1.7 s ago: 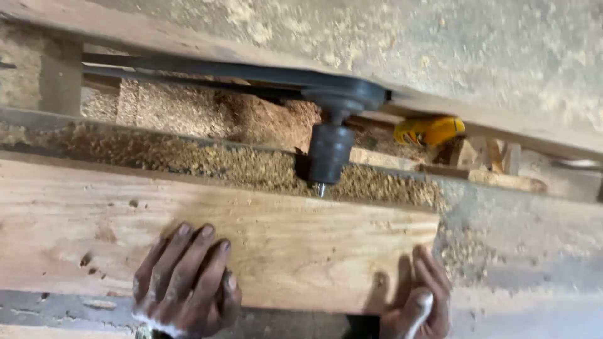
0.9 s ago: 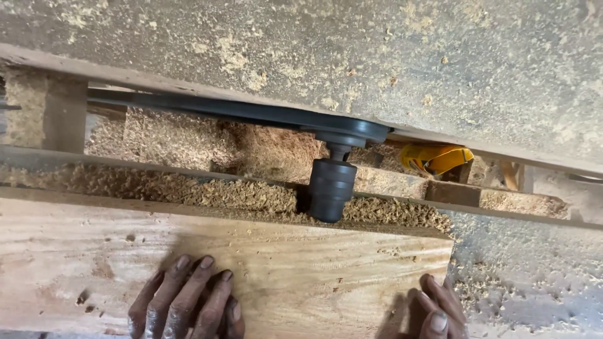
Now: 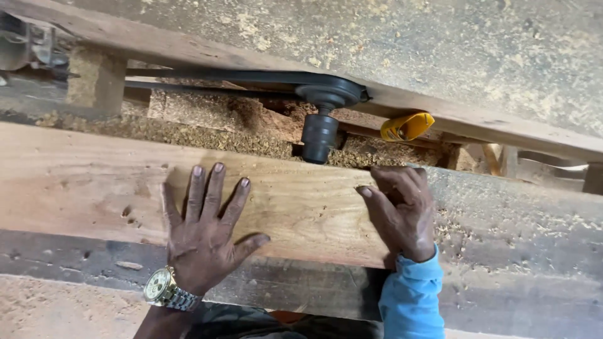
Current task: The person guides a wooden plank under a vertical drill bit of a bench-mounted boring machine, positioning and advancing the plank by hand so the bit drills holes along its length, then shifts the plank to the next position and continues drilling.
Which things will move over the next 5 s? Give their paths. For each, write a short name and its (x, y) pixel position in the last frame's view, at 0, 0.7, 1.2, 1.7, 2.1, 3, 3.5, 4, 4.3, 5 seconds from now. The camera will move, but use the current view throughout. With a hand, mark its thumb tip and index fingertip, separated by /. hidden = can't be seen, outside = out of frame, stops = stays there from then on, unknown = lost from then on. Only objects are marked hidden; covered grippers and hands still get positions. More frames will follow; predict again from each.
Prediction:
long light wooden plank: (203, 198) (191, 211) (143, 203) (256, 210) (234, 196) (122, 170) (172, 158) (131, 180) (100, 188) (192, 215)
left hand: (261, 235)/(243, 182) (257, 284)/(236, 209) (166, 330)/(168, 336) outside outside outside outside unknown
right hand: (361, 190)/(371, 177) (351, 221)/(364, 206) (356, 213)/(360, 203) (357, 213)/(360, 199) (354, 203)/(360, 189) (350, 195)/(358, 182) (362, 197)/(370, 197) (340, 209)/(350, 201) (356, 221)/(365, 204) (348, 236)/(361, 216)

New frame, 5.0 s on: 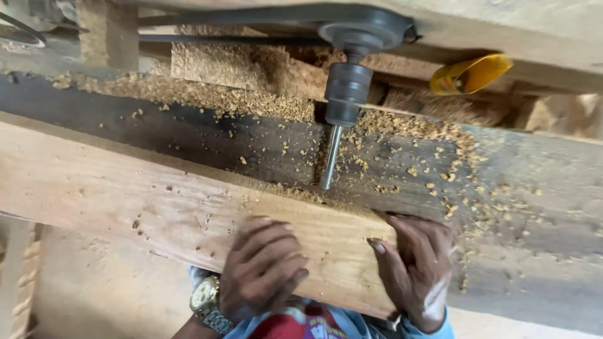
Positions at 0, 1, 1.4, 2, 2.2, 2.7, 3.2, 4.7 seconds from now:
long light wooden plank: (193, 217) (217, 218) (217, 216) (225, 219) (225, 220) (222, 218) (226, 216) (231, 209)
left hand: (308, 270)/(306, 260) (224, 252)/(204, 202) (233, 250)/(251, 227) (234, 250)/(250, 230) (235, 249)/(251, 226) (236, 259)/(254, 230) (239, 266)/(252, 226) (237, 246)/(253, 218)
right hand: (375, 240)/(393, 219) (370, 246)/(393, 222) (372, 247)/(394, 220) (376, 246)/(396, 221) (376, 249)/(396, 222) (382, 244)/(402, 220) (378, 235)/(398, 211) (386, 218)/(403, 201)

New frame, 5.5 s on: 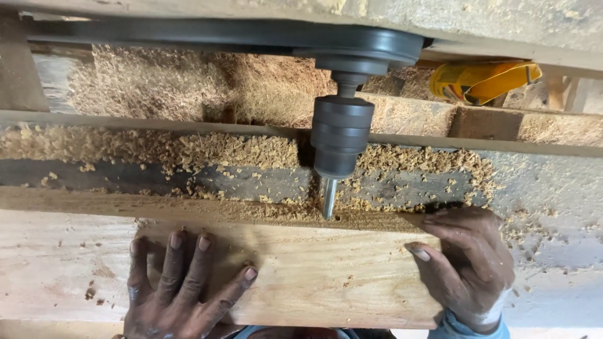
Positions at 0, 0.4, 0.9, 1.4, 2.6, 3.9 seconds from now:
long light wooden plank: (221, 264) (224, 264) (225, 262) (228, 260) (221, 284) (229, 288)
left hand: (245, 313)/(250, 266) (249, 319)/(251, 264) (246, 319)/(252, 262) (247, 308)/(251, 257) (238, 333)/(242, 287) outside/(235, 292)
right hand: (409, 242)/(430, 223) (416, 235)/(435, 220) (428, 226)/(439, 218) (441, 211)/(445, 205) (422, 258)/(431, 252) (404, 265)/(415, 261)

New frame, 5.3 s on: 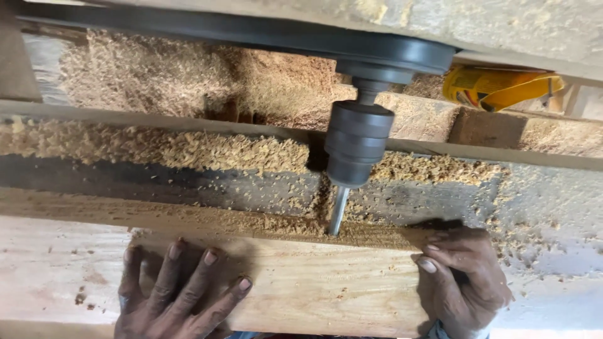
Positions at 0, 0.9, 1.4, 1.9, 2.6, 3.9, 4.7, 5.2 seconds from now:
long light wooden plank: (217, 273) (232, 261) (233, 256) (234, 254) (223, 265) (227, 290) stops
left hand: (242, 323)/(244, 276) (237, 315)/(244, 265) (244, 316)/(249, 259) (256, 321)/(253, 258) (242, 326)/(242, 274) outside/(231, 302) outside/(230, 302) outside/(230, 303)
right hand: (425, 253)/(434, 254) (439, 233)/(449, 229) (453, 222)/(462, 216) (455, 224)/(462, 217) (438, 249)/(439, 246) (411, 281)/(419, 277) stops

